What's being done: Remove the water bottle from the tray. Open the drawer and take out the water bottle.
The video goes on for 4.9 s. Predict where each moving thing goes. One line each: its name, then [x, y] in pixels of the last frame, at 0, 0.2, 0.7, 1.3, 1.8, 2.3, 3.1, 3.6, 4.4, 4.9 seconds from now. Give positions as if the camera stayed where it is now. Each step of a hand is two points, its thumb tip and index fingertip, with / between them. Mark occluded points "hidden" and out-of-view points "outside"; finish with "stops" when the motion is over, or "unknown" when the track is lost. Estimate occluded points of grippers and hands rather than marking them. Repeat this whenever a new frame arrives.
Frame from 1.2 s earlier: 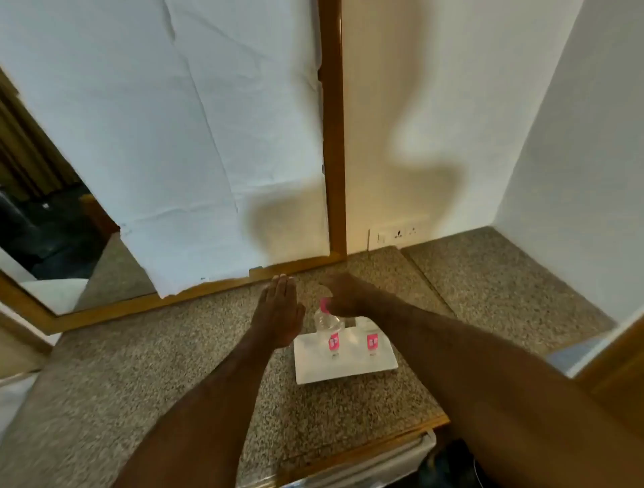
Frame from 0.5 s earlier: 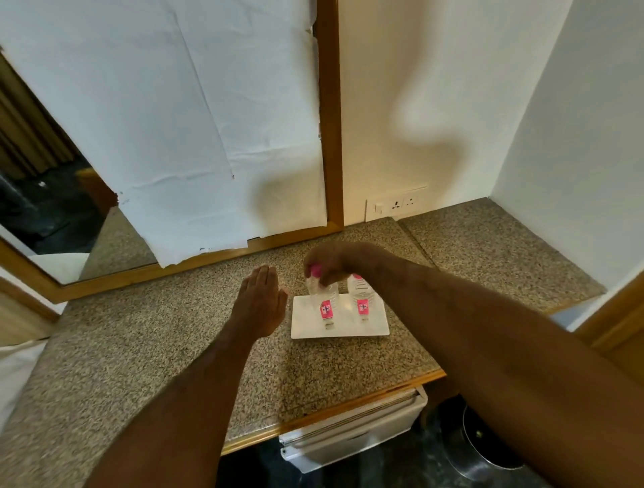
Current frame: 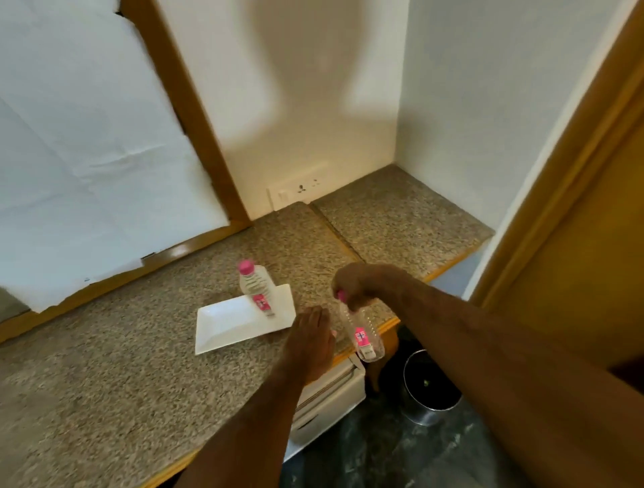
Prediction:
clear water bottle with pink cap and label: [360, 330] [404, 345] [423, 360] [432, 405] stops
white mini fridge door: [326, 411] [326, 411] [326, 411] [326, 411] [326, 411] [316, 412] [331, 439] [393, 451] [426, 432] [426, 432]
clear water bottle with pink cap and label: hidden hidden hidden hidden hidden hidden [347, 404] [347, 404] [347, 404] [378, 405]
clear water bottle with pink cap and label: hidden hidden hidden hidden hidden hidden [347, 420] [347, 420] [347, 420] [398, 418]
left hand: [332, 333]/[325, 314] [369, 316]/[362, 296] [381, 309]/[371, 287] [375, 333]/[363, 309] [280, 450]/[264, 431] [272, 460]/[261, 441] outside [353, 482]/[344, 465] [374, 433]/[384, 409] [379, 426]/[383, 417]
right hand: [354, 306]/[345, 299] [405, 320]/[400, 317] [430, 348]/[431, 345] [433, 416]/[428, 406] [315, 446]/[315, 424] [287, 441]/[288, 419] [315, 482]/[319, 464] outside/[396, 481] [385, 449]/[391, 436] [388, 437]/[393, 420]

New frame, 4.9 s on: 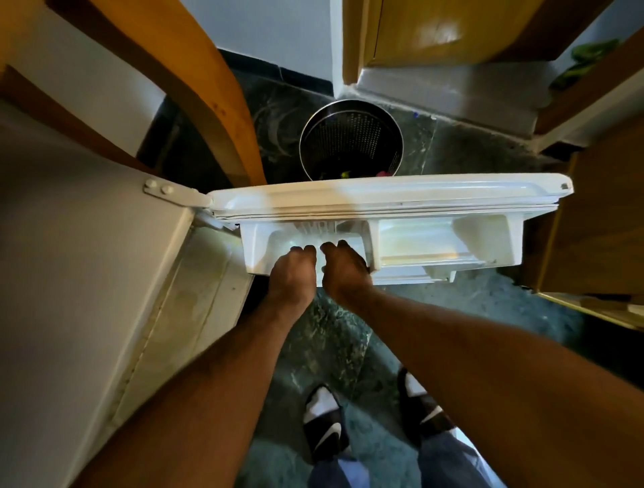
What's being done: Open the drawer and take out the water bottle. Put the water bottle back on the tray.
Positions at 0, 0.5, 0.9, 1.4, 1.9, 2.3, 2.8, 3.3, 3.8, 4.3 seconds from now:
white mini fridge door: [387, 219] [387, 219] [396, 237] [322, 369] [167, 371] [124, 450] [124, 450] [124, 450] hidden hidden
clear water bottle with pink cap and label: [300, 244] [278, 297] [250, 323] [180, 399] [89, 443] [121, 424] hidden hidden hidden hidden
clear water bottle with pink cap and label: [333, 239] [329, 166] [350, 227] [369, 281] [280, 303] [249, 328] outside hidden outside outside
left hand: [309, 271]/[308, 255] [272, 321]/[241, 315] [215, 377]/[186, 378] outside outside outside unknown
right hand: [330, 276]/[325, 249] [391, 192]/[334, 138] [401, 173]/[329, 200] [332, 315]/[281, 294] [176, 362]/[157, 313] [113, 458]/[101, 423] unknown

